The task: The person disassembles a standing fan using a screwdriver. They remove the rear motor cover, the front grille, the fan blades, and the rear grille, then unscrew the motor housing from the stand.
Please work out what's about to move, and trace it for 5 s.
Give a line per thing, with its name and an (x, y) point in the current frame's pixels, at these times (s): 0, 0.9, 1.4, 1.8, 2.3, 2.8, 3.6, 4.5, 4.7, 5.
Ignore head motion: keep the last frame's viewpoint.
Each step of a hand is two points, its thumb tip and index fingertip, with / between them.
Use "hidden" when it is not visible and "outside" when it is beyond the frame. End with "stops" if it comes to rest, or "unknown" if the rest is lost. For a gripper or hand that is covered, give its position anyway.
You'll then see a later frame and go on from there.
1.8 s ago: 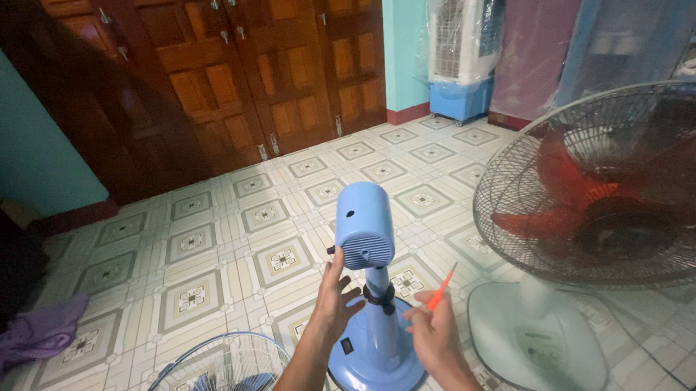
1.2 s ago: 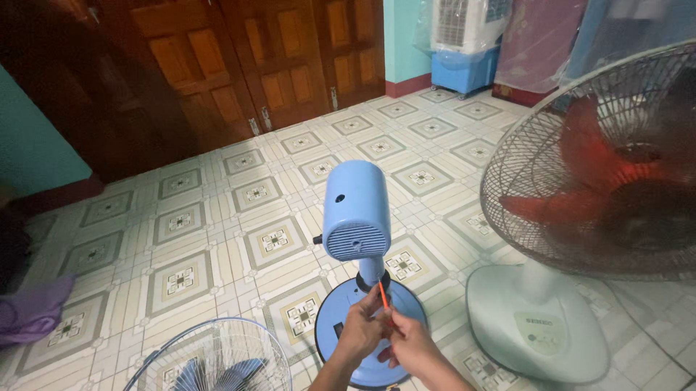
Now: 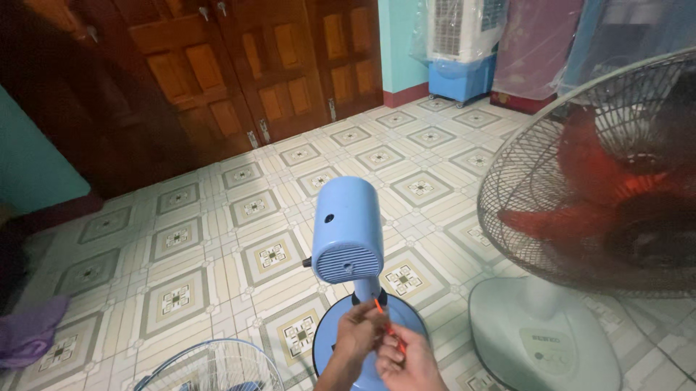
orange screwdriver: (389, 328) (380, 313) (382, 309) (384, 312) (389, 320) (388, 322) (393, 314) (402, 327) (466, 342) (528, 388)
left hand: (384, 313)/(382, 304) (370, 284)/(366, 280) (374, 282)/(371, 276) (373, 283)/(368, 276) (373, 282)/(368, 275) (369, 280)/(367, 273) (388, 296)/(384, 316) (370, 294)/(376, 321) (349, 307)/(366, 322) (360, 348)/(372, 364)
right hand: (393, 325)/(394, 334) (384, 319)/(387, 312) (384, 318)/(392, 312) (392, 312)/(383, 318) (398, 316)/(386, 323) (400, 316)/(386, 321) (396, 323)/(398, 310) (403, 338)/(405, 326) (465, 353)/(466, 352) outside

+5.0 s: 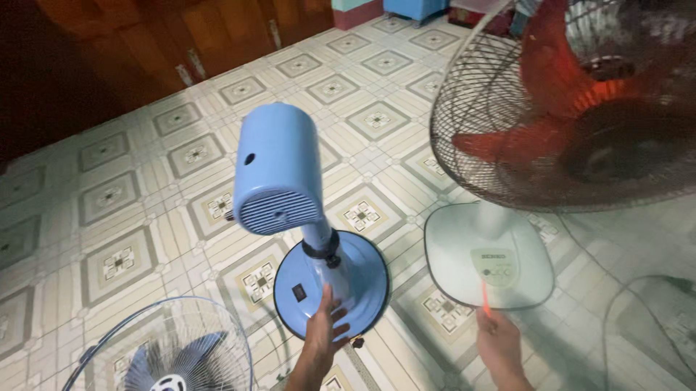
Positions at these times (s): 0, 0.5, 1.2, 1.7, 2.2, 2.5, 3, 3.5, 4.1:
orange screwdriver: (485, 302) (535, 369) outside outside outside outside outside outside (357, 329)
left hand: (325, 288)/(339, 301) (349, 331)/(350, 330) outside/(409, 381) outside outside outside outside outside (313, 330)/(292, 308)
right hand: (481, 313)/(482, 314) (533, 378)/(535, 363) outside/(516, 386) outside outside outside outside outside (352, 338)/(355, 324)

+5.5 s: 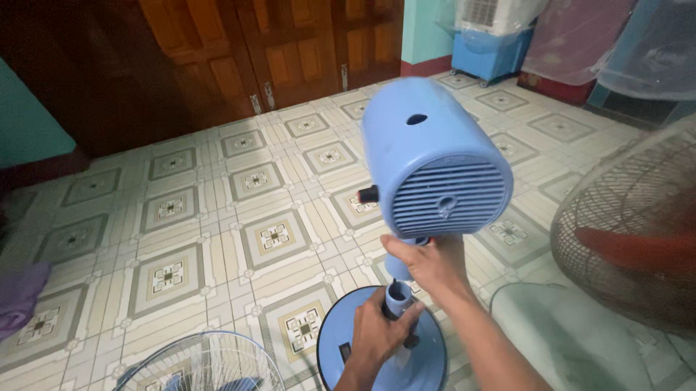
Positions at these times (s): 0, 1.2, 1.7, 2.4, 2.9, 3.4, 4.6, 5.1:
orange screwdriver: hidden (420, 327) (418, 333) (410, 323) (422, 329) (426, 315) outside outside
blue fan motor housing: (433, 161) (470, 308) (447, 337) (452, 342) (413, 308) (434, 321) (422, 326) (422, 326)
left hand: (420, 308)/(401, 303) (401, 314)/(373, 274) (421, 321)/(398, 284) (424, 321)/(407, 292) (418, 307)/(401, 281) (416, 316)/(396, 291) outside outside
right hand: (383, 240)/(400, 229) (431, 280)/(421, 285) (424, 290)/(406, 289) (418, 286)/(414, 293) (421, 298)/(412, 298) (416, 315)/(414, 311) outside outside

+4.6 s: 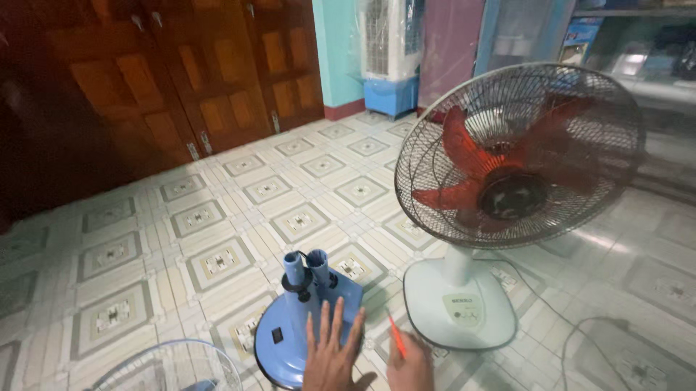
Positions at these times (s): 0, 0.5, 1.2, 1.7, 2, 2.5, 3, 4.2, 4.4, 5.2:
orange screwdriver: (398, 339) (447, 340) (546, 294) (692, 156) (646, 121) (627, 103) (641, 101) (646, 97) (655, 108) (609, 97)
dark wire front grille: (517, 168) (517, 168) (517, 168) (560, 172) (565, 190) (552, 180) (558, 170) (574, 172) (555, 179) (564, 175)
left hand: (370, 380)/(361, 309) (403, 373)/(399, 304) (474, 315)/(466, 240) (464, 162)/(446, 158) (482, 110)/(467, 97) (482, 91)/(468, 99) (434, 133)/(419, 132) (571, 121)/(514, 86) (572, 116)/(509, 78) (545, 88)/(517, 89)
right hand: (394, 339)/(393, 330) (447, 349)/(449, 336) (548, 292)/(570, 259) (659, 148)/(675, 126) (619, 116)/(616, 105) (615, 96)/(606, 100) (622, 95)/(617, 103) (623, 87)/(611, 105) (642, 100)/(625, 111) (593, 111)/(598, 126)

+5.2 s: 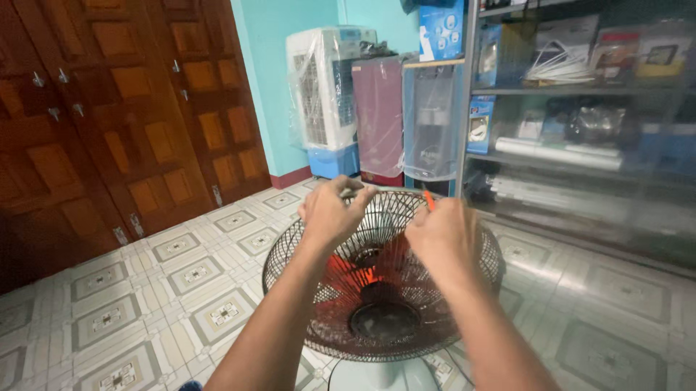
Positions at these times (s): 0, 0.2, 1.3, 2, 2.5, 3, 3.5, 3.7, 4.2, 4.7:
orange screwdriver: (428, 200) (423, 194) (411, 218) (440, 209) (442, 218) (446, 205) (455, 225) (443, 236) (437, 240) (514, 308)
left hand: (375, 192)/(359, 190) (376, 191)/(360, 191) (276, 210)/(277, 211) (274, 257)/(282, 254) (274, 281)/(287, 278) (279, 296)/(293, 292) (276, 288)/(285, 289) (271, 268)/(264, 257) (395, 198)/(367, 198) (386, 199)/(355, 213)
right hand: (417, 213)/(426, 226) (413, 220)/(424, 219) (411, 224)/(428, 222) (437, 212)/(452, 213) (437, 218)/(450, 219) (443, 211)/(456, 216) (444, 224)/(458, 228) (438, 233)/(450, 233) (429, 234)/(440, 240) (498, 274)/(492, 288)

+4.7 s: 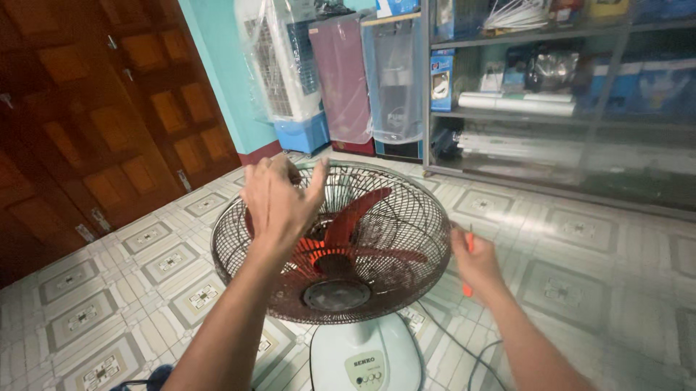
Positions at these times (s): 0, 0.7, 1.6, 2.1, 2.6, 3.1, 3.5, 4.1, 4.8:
orange screwdriver: (469, 261) (488, 315) outside outside outside outside outside outside outside
dark wire front grille: (333, 258) (347, 279) outside outside outside outside outside outside outside
left hand: (325, 163)/(296, 181) (346, 214)/(305, 238) outside outside outside outside outside outside outside/(222, 388)
right hand: (453, 230)/(449, 244) (482, 251)/(472, 259) outside outside outside outside outside outside outside/(395, 358)

